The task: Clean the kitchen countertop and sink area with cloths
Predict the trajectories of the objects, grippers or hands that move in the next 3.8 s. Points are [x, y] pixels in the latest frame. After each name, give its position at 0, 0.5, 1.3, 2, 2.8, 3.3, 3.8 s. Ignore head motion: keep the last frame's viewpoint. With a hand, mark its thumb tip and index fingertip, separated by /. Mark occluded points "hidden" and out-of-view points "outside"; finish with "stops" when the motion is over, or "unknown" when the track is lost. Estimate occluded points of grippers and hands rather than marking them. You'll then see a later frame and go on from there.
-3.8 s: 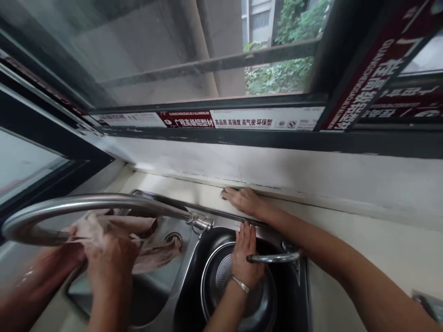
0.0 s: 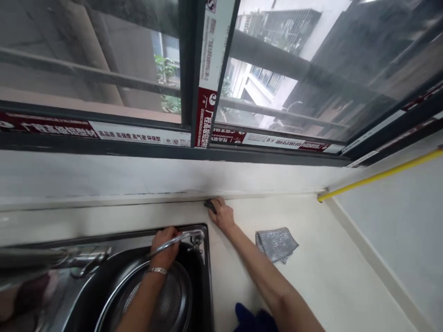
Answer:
dark scouring pad: [210, 205] [232, 204] [204, 205] [219, 197] [192, 199] [218, 227] [217, 234]
left hand: [178, 232]/[175, 237] [181, 234]/[180, 241] [180, 237]/[178, 234] [183, 248]/[172, 229] [167, 271]/[171, 242] outside outside
right hand: [211, 209]/[211, 202] [227, 203]/[229, 203] [204, 209]/[204, 203] [216, 197]/[218, 193] [192, 203]/[192, 197] [216, 231]/[218, 220] [216, 240]/[221, 226]

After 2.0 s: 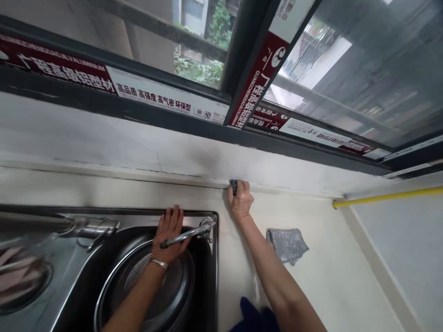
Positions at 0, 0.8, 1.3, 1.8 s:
dark scouring pad: [234, 186] [205, 184] [229, 217] [228, 224]
left hand: [190, 232]/[182, 212] [173, 251]/[180, 225] outside outside
right hand: [231, 186]/[233, 182] [206, 188]/[206, 182] [228, 221]/[230, 210] [227, 230]/[232, 216]

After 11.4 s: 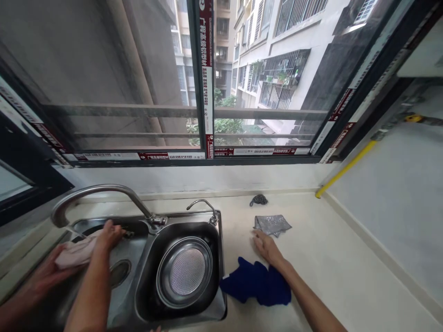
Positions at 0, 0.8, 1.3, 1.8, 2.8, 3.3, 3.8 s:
left hand: [118, 236]/[125, 233] [121, 243]/[129, 223] [124, 238]/[124, 223] [140, 262]/[137, 247] unknown
right hand: [255, 240]/[251, 233] [264, 204]/[264, 197] [246, 231]/[239, 226] [240, 274]/[235, 268] stops

